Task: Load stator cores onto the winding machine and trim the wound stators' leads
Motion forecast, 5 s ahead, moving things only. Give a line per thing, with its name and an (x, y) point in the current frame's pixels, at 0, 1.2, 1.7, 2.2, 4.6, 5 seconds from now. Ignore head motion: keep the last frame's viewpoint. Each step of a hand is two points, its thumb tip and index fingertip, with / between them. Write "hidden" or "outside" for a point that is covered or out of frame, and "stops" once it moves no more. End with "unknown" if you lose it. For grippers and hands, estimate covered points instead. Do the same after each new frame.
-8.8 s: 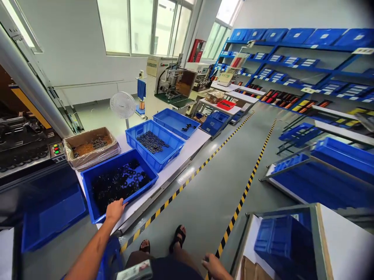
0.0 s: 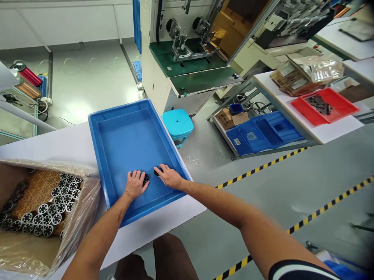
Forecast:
handful of black stator cores: (142, 178) (138, 179) outside hidden hidden outside
handful of black stator cores: (158, 171) (161, 169) outside hidden hidden hidden
left hand: (150, 182)/(146, 174) (137, 169)/(143, 170) outside unknown
right hand: (158, 175)/(154, 168) (157, 160)/(152, 164) (93, 248)/(90, 245) unknown

